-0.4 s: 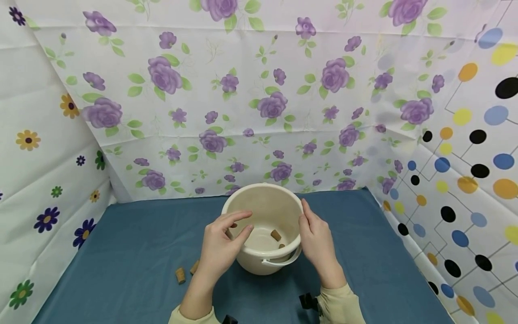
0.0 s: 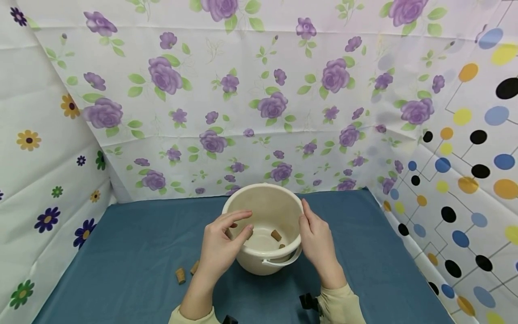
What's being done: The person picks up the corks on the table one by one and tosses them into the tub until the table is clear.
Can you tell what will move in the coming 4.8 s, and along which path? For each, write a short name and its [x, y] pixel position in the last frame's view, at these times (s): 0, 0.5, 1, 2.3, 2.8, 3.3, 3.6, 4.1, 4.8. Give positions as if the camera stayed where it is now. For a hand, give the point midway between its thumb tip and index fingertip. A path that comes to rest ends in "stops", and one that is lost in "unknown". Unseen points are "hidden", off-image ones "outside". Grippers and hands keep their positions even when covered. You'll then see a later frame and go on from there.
left hand: [251, 219] [250, 219] [250, 219] [249, 219] [248, 219] [244, 218] [239, 221] [214, 222] [188, 253]

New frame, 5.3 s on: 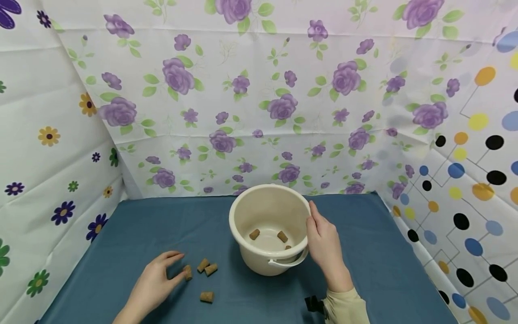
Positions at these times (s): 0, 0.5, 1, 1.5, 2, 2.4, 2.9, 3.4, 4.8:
brown cork: [188, 272] [188, 272] [188, 272] [188, 272] [188, 272] [187, 272] [187, 272] [186, 270] [198, 254]
left hand: [188, 262] [189, 267] [190, 267] [191, 271] [191, 271] [190, 272] [190, 271] [190, 270] [201, 252]

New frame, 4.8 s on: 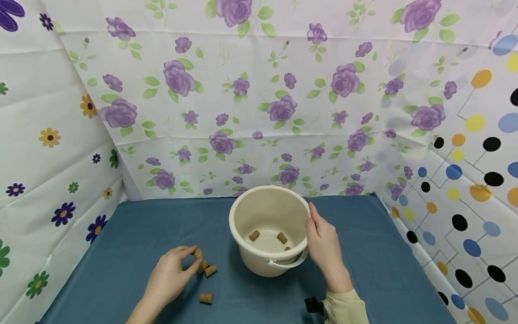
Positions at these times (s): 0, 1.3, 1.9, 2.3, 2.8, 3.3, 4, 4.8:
brown cork: [198, 255] [224, 221] [248, 217] [257, 220] [262, 224] [266, 226] [263, 235] [260, 245]
left hand: [200, 253] [224, 219] [248, 215] [256, 218] [262, 221] [265, 223] [264, 223] [242, 219]

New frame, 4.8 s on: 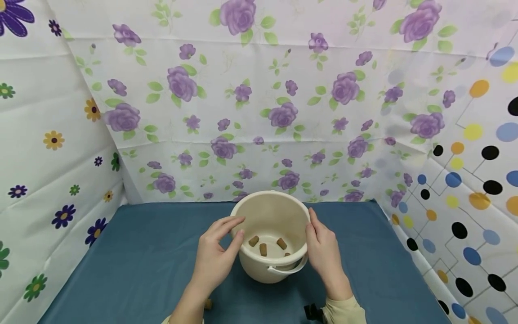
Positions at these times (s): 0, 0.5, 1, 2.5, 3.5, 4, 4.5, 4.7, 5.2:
left hand: [243, 223] [224, 229] [215, 252] [207, 291] [209, 298] [209, 304] [208, 308] stops

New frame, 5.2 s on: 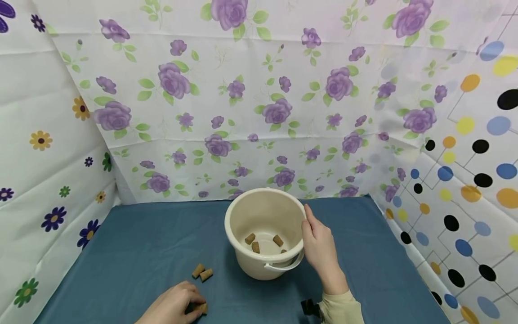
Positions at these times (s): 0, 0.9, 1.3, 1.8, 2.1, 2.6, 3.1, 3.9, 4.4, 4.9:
brown cork: [202, 308] [203, 300] [204, 288] [207, 277] [212, 271] [226, 247] [232, 229] [245, 225] [251, 228] [260, 232]
left hand: [203, 309] [206, 301] [208, 286] [210, 274] [213, 268] [228, 246] [233, 227] [247, 224] [253, 226] [261, 230]

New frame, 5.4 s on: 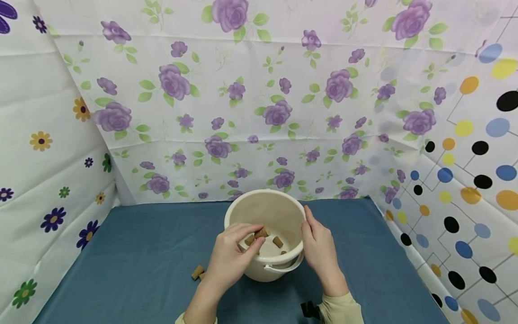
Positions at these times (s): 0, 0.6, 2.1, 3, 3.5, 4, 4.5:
brown cork: [261, 233] [263, 251] hidden hidden hidden hidden hidden
left hand: [263, 231] [263, 231] [256, 229] [210, 252] [199, 261] [200, 262] [202, 266]

